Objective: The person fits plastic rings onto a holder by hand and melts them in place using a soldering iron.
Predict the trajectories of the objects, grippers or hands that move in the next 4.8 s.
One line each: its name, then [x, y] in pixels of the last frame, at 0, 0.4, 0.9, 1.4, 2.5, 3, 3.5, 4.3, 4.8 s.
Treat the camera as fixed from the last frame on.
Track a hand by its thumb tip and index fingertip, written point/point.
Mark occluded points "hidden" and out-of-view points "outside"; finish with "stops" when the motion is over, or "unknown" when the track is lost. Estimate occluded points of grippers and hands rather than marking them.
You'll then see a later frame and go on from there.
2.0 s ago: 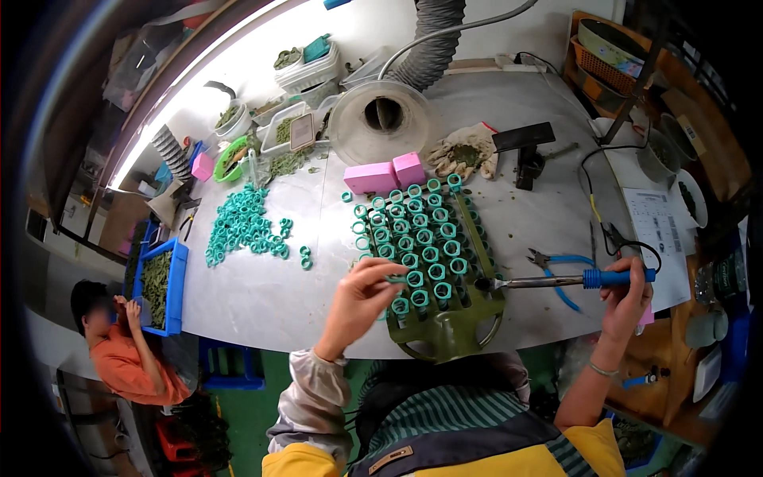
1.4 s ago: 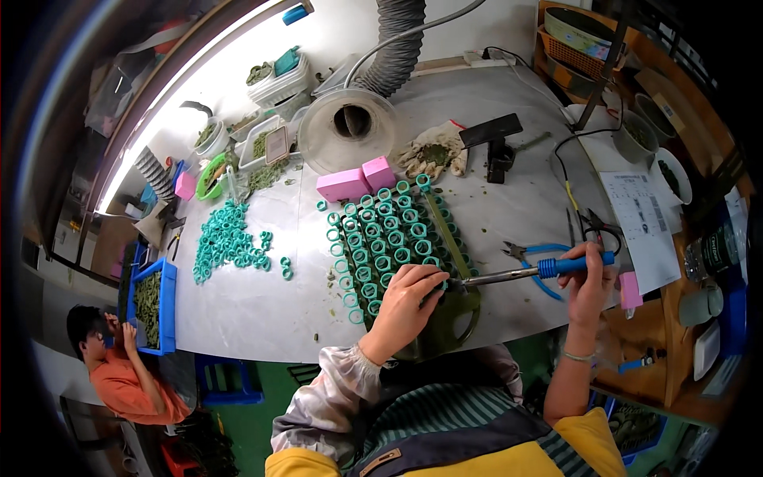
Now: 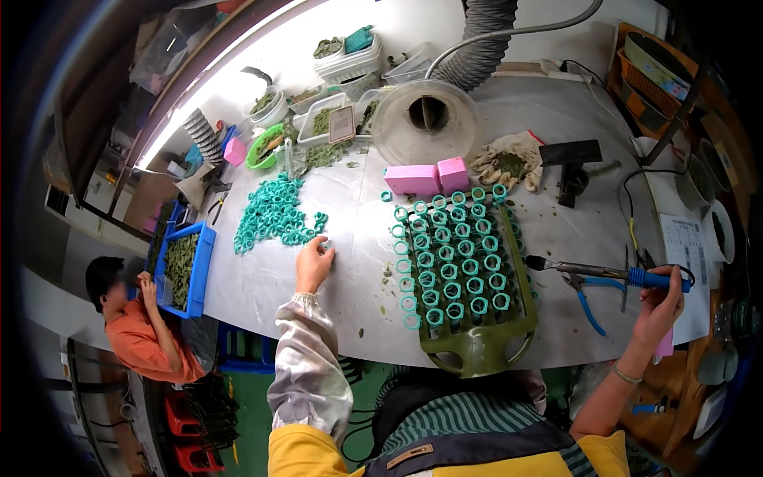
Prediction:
blue-handled soldering iron: [608, 273] [608, 272] [614, 272] [612, 266] [593, 245] [593, 252] [596, 253] [598, 257] [597, 262]
teal plastic ring: hidden hidden [312, 244] [329, 260] [503, 207] stops
teal plastic ring: hidden hidden hidden hidden [336, 244] [324, 249] [389, 231] [511, 226] [504, 225]
left hand: [330, 249]/[325, 242] [344, 249]/[345, 241] [314, 242]/[312, 253] [336, 265]/[332, 264] [494, 211]/[494, 193] [329, 251]/[323, 245] [389, 240]/[390, 222] [502, 234]/[509, 217] [330, 240]/[328, 233]
right hand: [678, 271]/[660, 276] [678, 271]/[660, 275] [680, 273]/[663, 275] [678, 270]/[661, 272] [656, 249]/[637, 251] [659, 255]/[642, 256] [660, 258]/[642, 258] [661, 259]/[643, 262] [664, 263]/[646, 266]

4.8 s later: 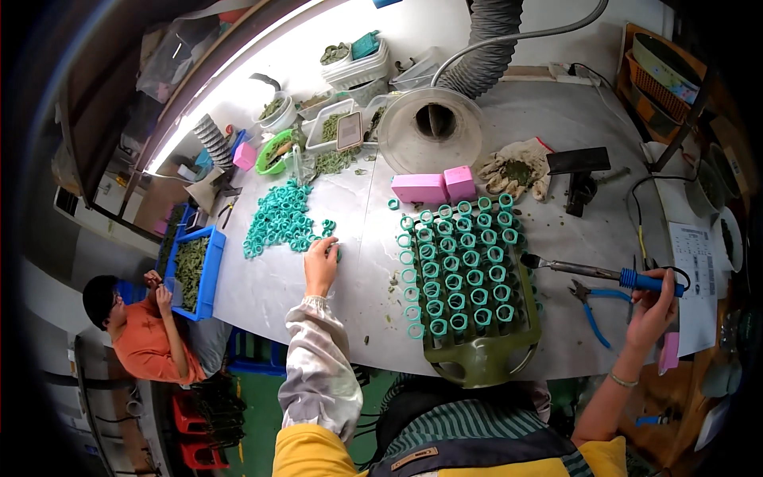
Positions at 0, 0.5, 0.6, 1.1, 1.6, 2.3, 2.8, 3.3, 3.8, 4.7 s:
blue-handled soldering iron: [603, 273] [610, 277] [610, 276] [612, 278] [604, 279] [610, 286] [611, 288] [612, 294] [606, 295] [618, 297]
teal plastic ring: hidden [347, 260] [347, 260] [339, 263] [502, 255] [513, 253] stops
teal plastic ring: hidden [346, 248] [346, 248] [346, 248] [346, 248] [346, 248] [334, 255] [405, 256] [519, 273] [518, 272]
left hand: [337, 248]/[334, 240] [331, 245]/[333, 247] [332, 245]/[329, 245] [338, 263]/[339, 255] [496, 265]/[506, 246] [433, 229]/[443, 213] [343, 257]/[337, 253] [409, 266]/[411, 252] [513, 281]/[525, 264] [313, 242]/[298, 232]
right hand: [671, 275]/[653, 278] [675, 281]/[658, 283] [675, 281]/[658, 283] [679, 282]/[661, 284] [668, 280]/[647, 283] [675, 287]/[656, 289] [675, 291]/[657, 293] [678, 297]/[660, 299] [668, 296]/[647, 299] [688, 300]/[670, 303]

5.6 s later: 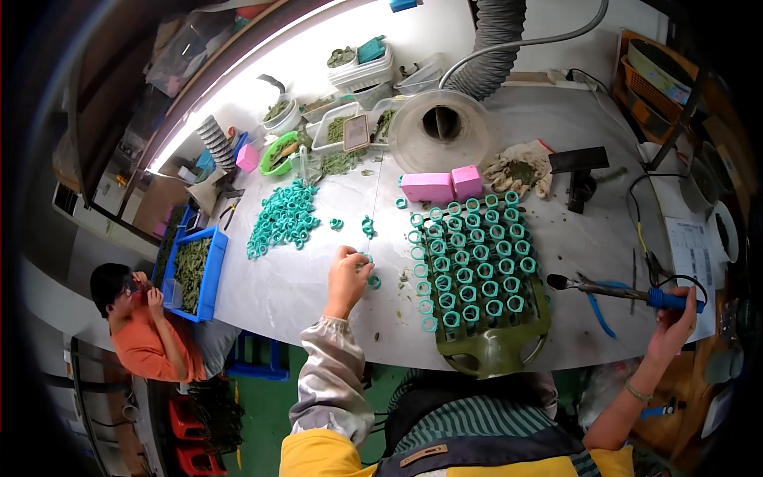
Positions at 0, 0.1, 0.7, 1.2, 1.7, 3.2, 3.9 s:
blue-handled soldering iron: [627, 293] [627, 295] [621, 301] [609, 297] [621, 305] [628, 302] [601, 161]
teal plastic ring: [366, 259] [369, 259] [515, 286] [533, 283] stops
teal plastic ring: [368, 233] [368, 233] [368, 233] [368, 233] hidden [534, 298] [533, 303]
left hand: [368, 267]/[369, 263] [372, 266]/[369, 264] [509, 301]/[519, 284] [532, 291]/[541, 276] [412, 220]/[413, 213] [535, 309]/[547, 293] [425, 380]/[433, 377]
right hand: [695, 292]/[679, 297] [694, 293]/[678, 298] [685, 297]/[667, 302] [664, 291]/[646, 294] [688, 298]/[670, 303] [686, 294]/[669, 298] [646, 146]/[637, 149]

